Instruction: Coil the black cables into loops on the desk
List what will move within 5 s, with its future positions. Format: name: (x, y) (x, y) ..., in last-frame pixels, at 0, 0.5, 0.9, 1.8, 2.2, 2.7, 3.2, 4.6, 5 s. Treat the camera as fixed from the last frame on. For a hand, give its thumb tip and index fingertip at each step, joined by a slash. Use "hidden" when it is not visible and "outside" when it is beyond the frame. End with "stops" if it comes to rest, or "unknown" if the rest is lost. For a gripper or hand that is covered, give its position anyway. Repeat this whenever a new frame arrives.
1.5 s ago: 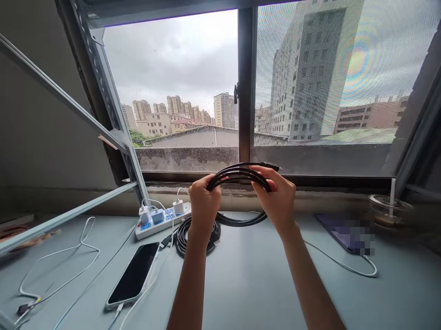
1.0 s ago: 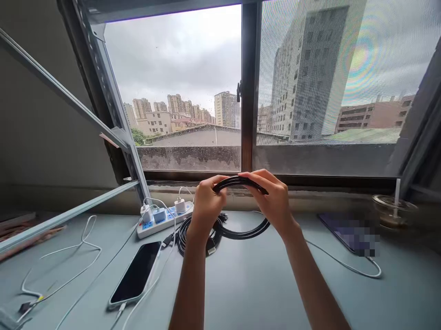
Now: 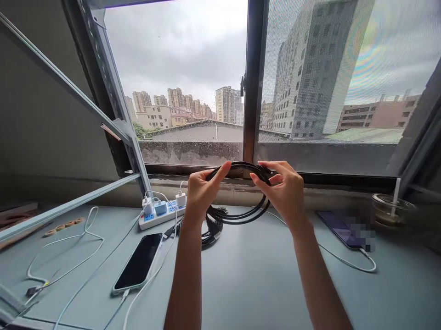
black HDMI cable: (237, 192) (241, 183) (268, 185) (270, 213) (255, 221) (253, 222) (251, 225) stops
left hand: (231, 164)/(213, 187) (215, 158)/(198, 189) (228, 159)/(212, 190) (255, 185)/(244, 196) (242, 211)/(238, 210) (243, 212)/(238, 209) (236, 199)/(236, 201) (216, 222)/(210, 211) (206, 211)/(201, 206)
right hand: (252, 176)/(257, 163) (252, 181)/(256, 182) (275, 171)/(274, 200) (259, 185)/(257, 183) (255, 207)/(257, 205) (253, 210)/(255, 209) stops

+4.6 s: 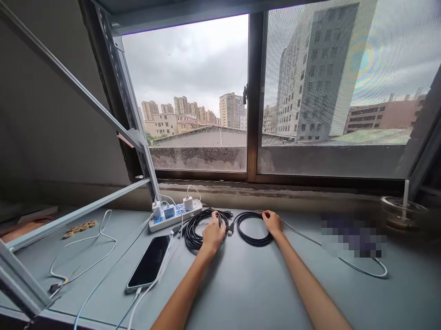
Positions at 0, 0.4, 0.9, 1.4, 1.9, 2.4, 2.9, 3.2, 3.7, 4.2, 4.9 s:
black HDMI cable: (204, 230) (206, 228) (204, 213) (205, 179) (224, 164) (249, 167) (261, 170) (257, 174) (272, 178) (275, 203) (281, 199)
left hand: (222, 224)/(217, 214) (213, 213)/(208, 208) (193, 201)/(193, 201) (183, 160)/(188, 168) (213, 156)/(220, 176) (200, 155)/(207, 181) (172, 162)/(187, 185) (162, 170)/(190, 176) (230, 168)/(225, 201) (265, 171)/(263, 208) (269, 188)/(266, 173)
right hand: (262, 213)/(264, 214) (261, 212)/(263, 214) (267, 200)/(268, 201) (266, 183)/(263, 185) (240, 186)/(236, 174) (325, 154)/(312, 167) (378, 162)/(376, 163) (374, 174)/(348, 169) (298, 177)/(292, 154) (257, 209)/(253, 171) (282, 182)/(280, 169)

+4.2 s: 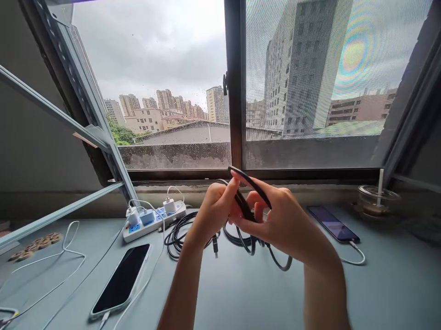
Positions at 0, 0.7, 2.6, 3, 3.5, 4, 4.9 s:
black HDMI cable: (249, 215) (257, 214) (259, 170) (253, 171) (252, 185) (226, 184) (216, 195)
left hand: (242, 174)/(241, 217) (248, 193)/(243, 176) unknown
right hand: (233, 219)/(229, 174) (258, 189)/(254, 174) (265, 172)/(264, 155) (263, 163)/(263, 160) (262, 167)/(261, 151) (243, 176)/(251, 153) (235, 188)/(230, 209)

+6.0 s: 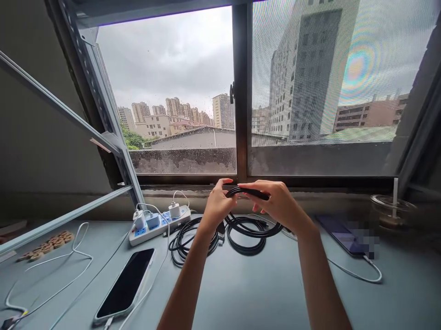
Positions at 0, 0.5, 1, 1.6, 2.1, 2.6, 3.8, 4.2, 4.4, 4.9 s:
black HDMI cable: (252, 212) (249, 226) (249, 235) stops
black HDMI cable: (189, 241) (189, 241) (189, 241) (189, 241) (189, 241) (189, 241) hidden (195, 195) (191, 189) (182, 188)
left hand: (237, 194)/(234, 184) (236, 221)/(232, 217) (221, 212)/(212, 214) (155, 255)/(124, 271) (156, 261)/(123, 274) (158, 260)/(129, 270) unknown
right hand: (246, 194)/(237, 187) (250, 209)/(248, 204) (248, 212)/(250, 211) (257, 186)/(255, 186) (260, 182)/(258, 182) (260, 182)/(256, 180) (253, 181)/(249, 182) (237, 219)/(239, 219) (232, 246)/(229, 217) (219, 245)/(213, 214)

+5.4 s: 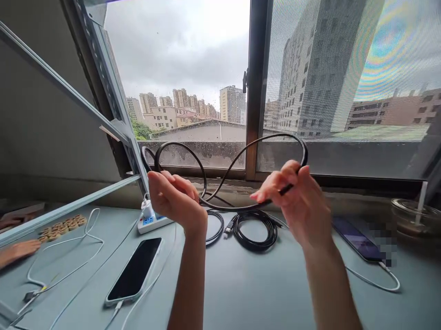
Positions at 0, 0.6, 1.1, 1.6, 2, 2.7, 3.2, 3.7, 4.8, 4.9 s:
black HDMI cable: (222, 179) (244, 180) (254, 173) (272, 188) (269, 207) (247, 218) (285, 222) (276, 218) (286, 173) (276, 169)
left hand: (149, 169)/(175, 191) (129, 175)/(157, 192) (84, 192)/(137, 185) (160, 168)/(170, 190) (227, 177)/(238, 198) (255, 171)/(238, 218) (242, 172)/(239, 158) (252, 178)/(236, 206) (275, 181)/(275, 177) (264, 174)/(260, 163)
right hand: (301, 166)/(287, 188) (377, 154)/(361, 158) outside/(421, 153) outside/(428, 125) (300, 186)/(294, 148) (258, 203)/(253, 168) (298, 188)/(286, 166) (287, 185)/(295, 162) (315, 172)/(313, 145) (308, 163)/(312, 135)

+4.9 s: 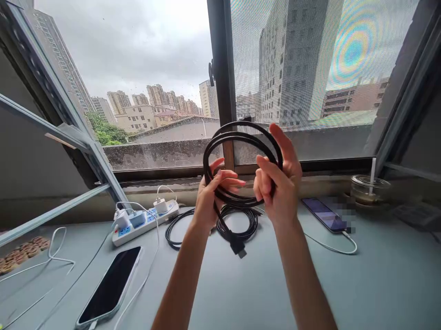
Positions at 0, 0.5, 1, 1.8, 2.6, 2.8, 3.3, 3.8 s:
black HDMI cable: (243, 165) (218, 182) (212, 196) (210, 183) (200, 182) (212, 184) (223, 219) (219, 196)
left hand: (228, 172)/(227, 161) (196, 181)/(209, 182) (205, 186)/(204, 189) (190, 189)/(189, 198) (177, 181)/(172, 192) (190, 181)/(188, 188) (208, 188)/(213, 191) (212, 184)/(211, 183)
right hand: (258, 158)/(264, 130) (237, 174)/(229, 163) (217, 182)/(209, 176) (235, 172)/(232, 153) (222, 179)/(228, 181) (229, 172)/(232, 191) (219, 195)/(216, 212) (226, 176)/(224, 158)

